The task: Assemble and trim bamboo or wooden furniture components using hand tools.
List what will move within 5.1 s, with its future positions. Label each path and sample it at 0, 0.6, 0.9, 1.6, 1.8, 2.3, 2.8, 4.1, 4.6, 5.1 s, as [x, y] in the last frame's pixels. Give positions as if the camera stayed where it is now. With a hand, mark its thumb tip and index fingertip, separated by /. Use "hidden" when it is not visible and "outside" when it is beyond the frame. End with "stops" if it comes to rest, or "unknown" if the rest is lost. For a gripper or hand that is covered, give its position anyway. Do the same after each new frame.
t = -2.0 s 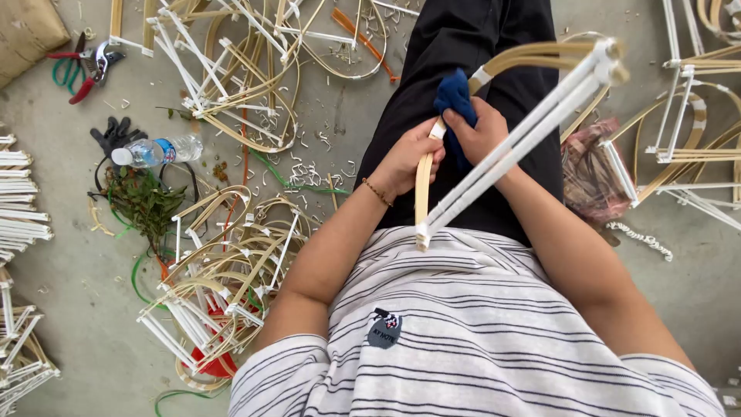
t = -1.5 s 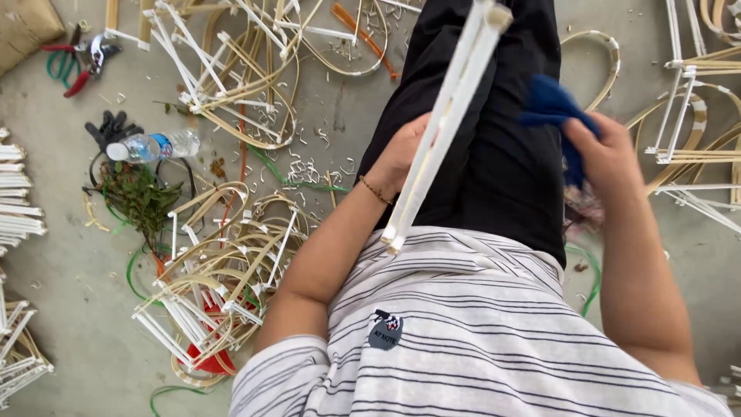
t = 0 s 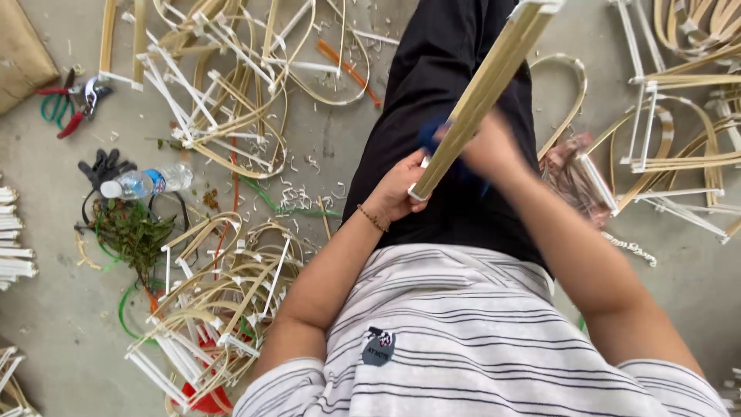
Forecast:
blue cloth: [446, 145] [547, 173] [559, 182] [587, 204] stops
U-shaped bamboo frame with white crossbar: [480, 98] [443, 98] [472, 111] [452, 145] [440, 157] [333, 132] [303, 170] [417, 267] [406, 266] [274, 136]
red-handled pruning shears: hidden hidden hidden hidden hidden hidden [516, 201] [510, 210] [494, 207] [464, 203]
left hand: [434, 170]/[440, 158] [422, 171]/[438, 147] [442, 188]/[466, 169] [385, 116]/[360, 67] [354, 98]/[341, 60] [321, 44]/[343, 20] [371, 89]/[375, 99] [459, 171]/[471, 165] [450, 177]/[461, 175] [261, 81]/[275, 83]
right hand: [435, 123]/[463, 93] [548, 164]/[554, 163] [540, 110]/[532, 82] [519, 130]/[525, 110] [500, 176]/[510, 175] [588, 145]/[598, 117] [505, 213]/[546, 214] [510, 261]/[501, 192] [496, 246]/[493, 199] [490, 229]/[481, 180]

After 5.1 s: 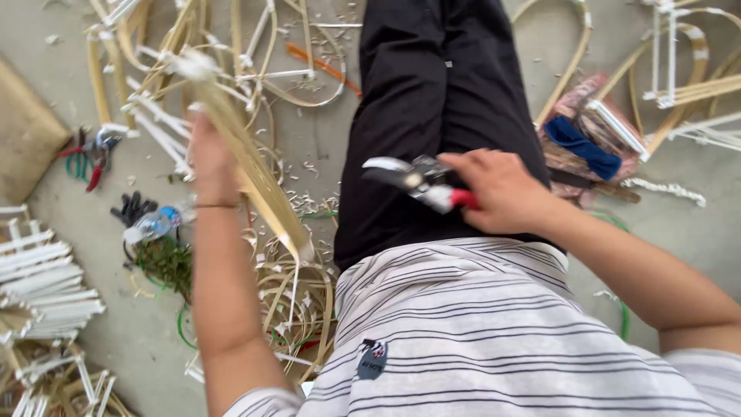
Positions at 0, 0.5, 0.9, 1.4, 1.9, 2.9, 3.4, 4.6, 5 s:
U-shaped bamboo frame with white crossbar: [243, 156] [231, 125] stops
U-shaped bamboo frame with white crossbar: [550, 52] [550, 52] [533, 44] [443, 88] [437, 133] [436, 149] [519, 208] [447, 134] [377, 96]
left hand: [211, 110]/[227, 106] [334, 142]/[327, 128] [315, 166]/[312, 157] [346, 105]/[364, 104] [367, 145]/[375, 132] [375, 149]/[381, 133] [387, 267]/[367, 240] [342, 175]/[344, 151] [336, 139]/[339, 141]
right hand: [470, 205]/[449, 154] [530, 120]/[541, 109] [552, 93]/[562, 75] [522, 149]/[494, 160] [475, 120]/[490, 63] [466, 232]/[475, 167] [511, 145]/[513, 90] [566, 152]/[545, 131] [598, 130]/[600, 121]

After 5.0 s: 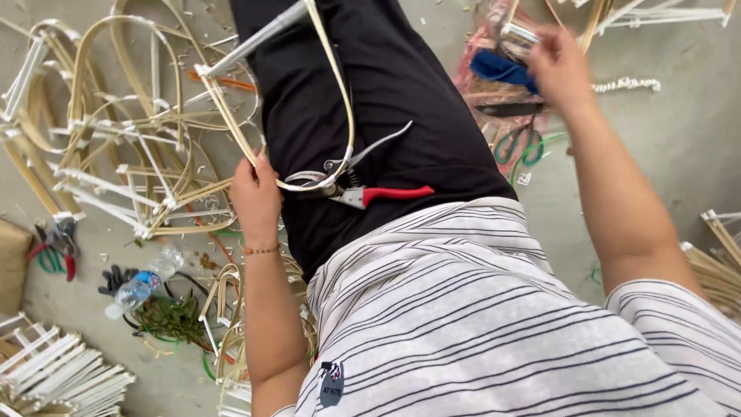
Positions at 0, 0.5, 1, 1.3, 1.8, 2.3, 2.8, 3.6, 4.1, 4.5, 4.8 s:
U-shaped bamboo frame with white crossbar: [284, 98] [281, 81] [270, 103] [276, 107] [274, 117] [180, 111] [171, 114] [196, 135] [286, 124] [244, 135] [245, 131]
green-handled scissors: [520, 139] [512, 128] [516, 131] [531, 135] [522, 170] [531, 126] [533, 136] [626, 154] [447, 202] [377, 241] [340, 280]
left hand: [261, 157]/[268, 155] [316, 177]/[306, 155] [339, 172]/[328, 154] [337, 167]/[334, 159] [325, 161]/[328, 148] [141, 204]/[147, 187] [133, 191]/[143, 176] [141, 180]/[172, 152] [257, 118]/[287, 83] [264, 151]/[294, 101] [278, 178]/[322, 136]
right hand: [536, 49]/[536, 38] [509, 130]/[535, 126] [506, 144]/[534, 128] [531, 145]/[553, 130] [518, 172]/[532, 165] [519, 137]/[536, 131] [526, 141]/[546, 133] [617, 165]/[644, 171] [490, 163]/[444, 160] [421, 175]/[398, 213] [399, 203]/[374, 221]

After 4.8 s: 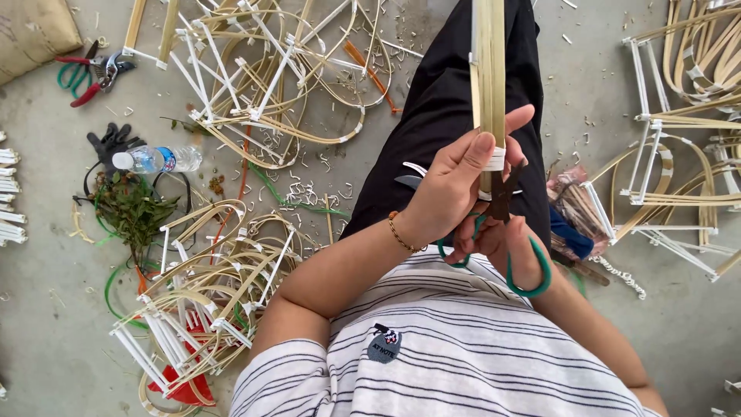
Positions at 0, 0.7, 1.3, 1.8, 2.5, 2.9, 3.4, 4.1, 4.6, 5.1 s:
U-shaped bamboo frame with white crossbar: [489, 93] [463, 84] [441, 82] [448, 95] [459, 85] [424, 85] [443, 114] [454, 96] [486, 67] [517, 92]
green-handled scissors: [498, 232] [496, 224] [489, 227] [478, 230] [502, 220] [495, 230] [481, 223] [530, 214] [567, 255] [567, 255]
left hand: [486, 137]/[524, 137] [471, 135]/[508, 126] [440, 79]/[470, 53] [445, 102]/[469, 73] [477, 118]/[503, 88] [443, 82]/[447, 32] [435, 70]/[462, 46] [446, 69]/[471, 28] [490, 154]/[518, 120] [472, 197]/[503, 174]
right hand: [527, 221]/[465, 230] [522, 207]/[479, 239] [511, 217]/[462, 234] [492, 216]/[453, 229] [498, 210]/[498, 248] [521, 220]/[466, 239] [497, 217]/[449, 231] [535, 207]/[517, 230] [563, 211]/[571, 207] [572, 127]/[550, 132]

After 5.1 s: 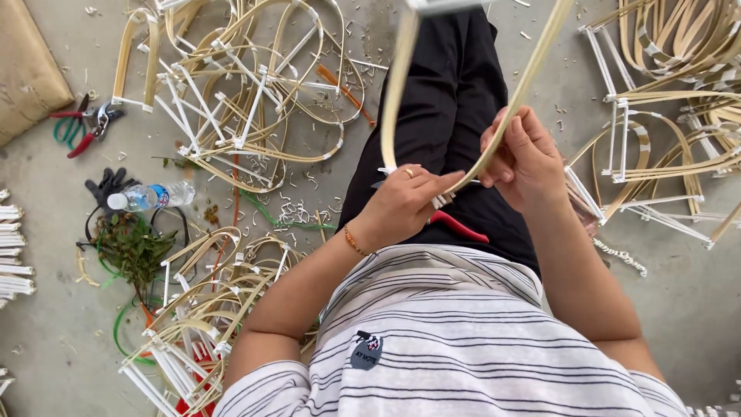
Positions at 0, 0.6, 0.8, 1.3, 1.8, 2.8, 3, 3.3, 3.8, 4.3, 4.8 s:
U-shaped bamboo frame with white crossbar: [463, 93] [263, 67] [285, 62] [299, 74] [339, 73] [392, 76] [364, 78] [383, 101] [397, 78] [391, 57] [437, 70]
thin U-shaped bamboo frame with white crossbar: hidden [489, 108] [486, 114] [484, 112] [437, 82] [391, 126] [391, 126] [391, 126] [391, 126] [406, 106] [421, 52]
left hand: [439, 197]/[463, 172] [340, 138]/[346, 130] [359, 137]/[359, 134] [373, 149]/[375, 138] [374, 162]/[385, 139] [415, 221]/[414, 153] [436, 159]/[432, 142] [441, 125]/[437, 125] [380, 171]/[367, 173] [362, 165]/[366, 150] [434, 194]/[432, 172]
right hand: [521, 118]/[501, 125] [561, 133]/[550, 145] [566, 141]/[553, 156] [565, 140]/[554, 155] [465, 146]/[463, 134] [473, 138]/[465, 134] [454, 141]/[445, 130] [445, 107]/[449, 103] [552, 63]/[578, 29] [537, 70]/[528, 77] [591, 27]/[571, 54]

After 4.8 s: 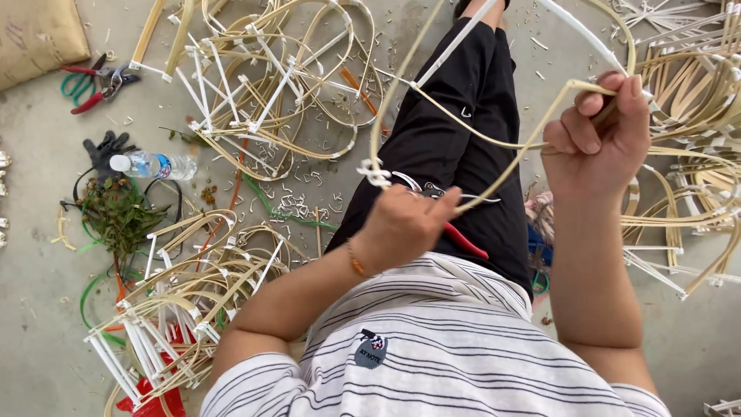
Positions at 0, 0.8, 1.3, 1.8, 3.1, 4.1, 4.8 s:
U-shaped bamboo frame with white crossbar: [480, 98] [382, 64] [396, 102] hidden hidden hidden hidden
thin U-shaped bamboo frame with white crossbar: [527, 70] [483, 68] [279, 185] hidden hidden hidden hidden
U-shaped bamboo frame with white crossbar: hidden hidden hidden hidden [554, 252] [540, 244] [470, 234]
left hand: [454, 214]/[456, 192] [435, 152]/[433, 143] [421, 134]/[445, 117] [159, 251]/[163, 253] [385, 220]/[386, 200] [444, 181]/[448, 161] [430, 177]/[443, 156]
right hand: [628, 89]/[607, 109] [564, 109]/[528, 120] [431, 201]/[437, 194] [510, 176]/[508, 172] [537, 268]/[551, 260] [565, 276]/[581, 234] [532, 312]/[526, 266]

